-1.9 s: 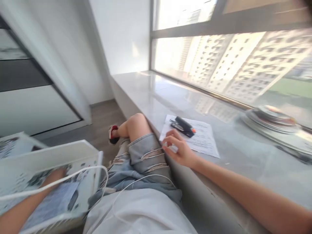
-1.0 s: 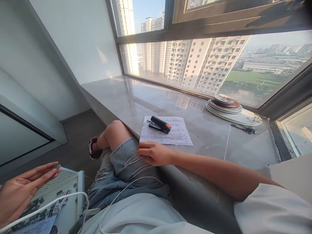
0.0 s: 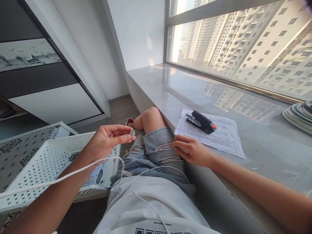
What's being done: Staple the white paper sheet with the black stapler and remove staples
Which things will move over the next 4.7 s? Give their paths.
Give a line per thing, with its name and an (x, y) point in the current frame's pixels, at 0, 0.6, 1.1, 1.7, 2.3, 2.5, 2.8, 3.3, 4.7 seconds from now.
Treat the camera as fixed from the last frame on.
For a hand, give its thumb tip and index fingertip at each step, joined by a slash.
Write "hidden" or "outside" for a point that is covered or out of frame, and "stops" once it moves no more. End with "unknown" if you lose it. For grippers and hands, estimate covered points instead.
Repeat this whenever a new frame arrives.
black stapler: (201, 122) (196, 117) (195, 117) (195, 117) (196, 117) (196, 117) (196, 117) (196, 117) (225, 126)
white printed paper sheet: (210, 134) (210, 134) (210, 134) (210, 134) (210, 134) (210, 134) (210, 134) (210, 134) (235, 136)
small metal staple strip: (132, 133) (160, 111) (180, 109) (183, 111) (184, 111) (184, 112) (184, 112) hidden hidden
left hand: (133, 137)/(131, 130) (160, 113)/(160, 110) (184, 111)/(186, 110) (187, 113)/(191, 113) (187, 114)/(191, 113) (187, 114)/(192, 114) (187, 114)/(191, 115) (191, 120)/(191, 111) (182, 112)/(184, 109)
right hand: (177, 149)/(173, 151) (192, 123)/(191, 124) (197, 120)/(197, 114) (197, 121)/(198, 115) (198, 121)/(198, 115) (198, 121)/(198, 115) (198, 121)/(198, 116) (197, 120)/(198, 115) (226, 122)/(220, 125)

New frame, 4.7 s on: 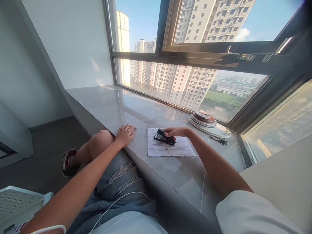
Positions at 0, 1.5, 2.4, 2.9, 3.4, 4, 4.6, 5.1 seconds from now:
black stapler: (165, 136) (137, 132) (151, 133) (161, 121) (156, 124) (163, 122) stops
white printed paper sheet: (170, 143) (139, 137) (155, 139) (151, 134) (152, 141) stops
left hand: (134, 132)/(136, 128) (122, 124)/(122, 123) (143, 135)/(144, 130) (136, 131)/(135, 124) (143, 129)/(146, 124) (144, 132)/(148, 128) (142, 131)/(149, 127) (141, 130)/(147, 126)
right hand: (164, 134)/(162, 136) (136, 123)/(135, 118) (150, 129)/(149, 128) (161, 121)/(162, 116) (157, 124)/(154, 119) (165, 121)/(162, 118) (163, 121)/(159, 121) (164, 119)/(162, 115)

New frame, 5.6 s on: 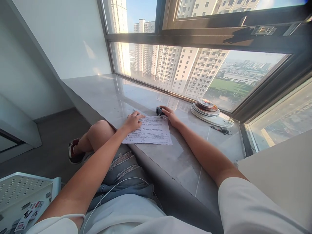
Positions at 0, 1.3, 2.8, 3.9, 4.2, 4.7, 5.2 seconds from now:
black stapler: (159, 112) (160, 115) (160, 115) (165, 114) (164, 107) (147, 121) (148, 123)
left hand: (139, 121)/(146, 117) (140, 122)/(146, 117) (140, 122)/(146, 117) (140, 122)/(146, 119) (141, 122)/(146, 119) (131, 115)/(135, 112) (130, 114)/(134, 115)
right hand: (162, 110)/(159, 107) (159, 114)/(156, 110) (158, 116)/(156, 110) (165, 116)/(165, 112) (165, 109)/(166, 107) (150, 121)/(151, 121) (154, 117)/(150, 118)

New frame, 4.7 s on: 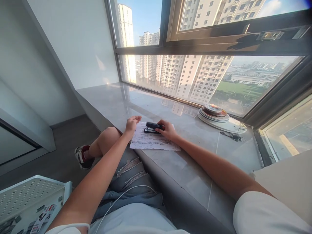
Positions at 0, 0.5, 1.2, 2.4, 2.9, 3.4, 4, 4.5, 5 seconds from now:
left hand: (139, 121)/(142, 118) (138, 120)/(142, 121) (142, 122)/(143, 122) (159, 121)/(154, 123) (136, 118)/(139, 116) (140, 119)/(141, 120) (144, 124)/(145, 125) (146, 127)/(148, 125) (147, 131)/(151, 120)
right hand: (157, 127)/(157, 127) (161, 123)/(157, 124) (156, 130)/(150, 129) (158, 126)/(156, 125) (169, 120)/(167, 120) (166, 119)/(163, 121) (157, 130)/(155, 123) stops

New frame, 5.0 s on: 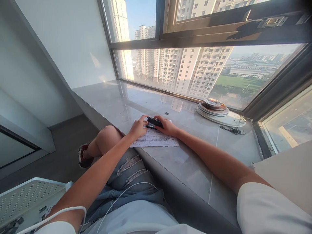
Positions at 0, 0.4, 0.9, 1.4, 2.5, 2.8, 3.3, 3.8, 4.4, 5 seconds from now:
black stapler: (154, 123) (163, 122) (167, 120) (167, 120) (162, 121) (164, 118) (183, 114) (181, 117) (179, 118) (170, 114)
white printed paper sheet: (154, 135) (161, 133) (162, 129) (141, 128) (160, 130) (160, 130) (159, 128) (159, 130) stops
left hand: (146, 128)/(150, 117) (131, 124)/(134, 121) (129, 125)/(134, 123) (118, 121)/(117, 117) (150, 120)/(152, 116) (149, 120)/(151, 118) (148, 120)/(150, 118) (149, 121)/(151, 118) (149, 120)/(151, 118) (148, 121)/(151, 122)
right hand: (156, 127)/(153, 119) (164, 127)/(160, 118) (168, 118)/(165, 114) (145, 120)/(141, 113) (162, 116)/(160, 115) (162, 120)/(161, 115) (183, 116)/(179, 112) (173, 111)/(175, 116) (176, 113)/(177, 115) (171, 115)/(174, 114)

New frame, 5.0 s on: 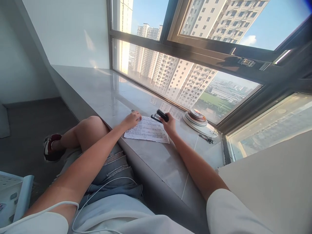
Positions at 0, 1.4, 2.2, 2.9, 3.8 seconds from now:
black stapler: (160, 117) (152, 123) (152, 121) (151, 122) (152, 124)
right hand: (161, 118)/(164, 118) (153, 126)/(153, 120) (152, 124)/(152, 119) (150, 124)/(153, 119) (166, 120)/(164, 122)

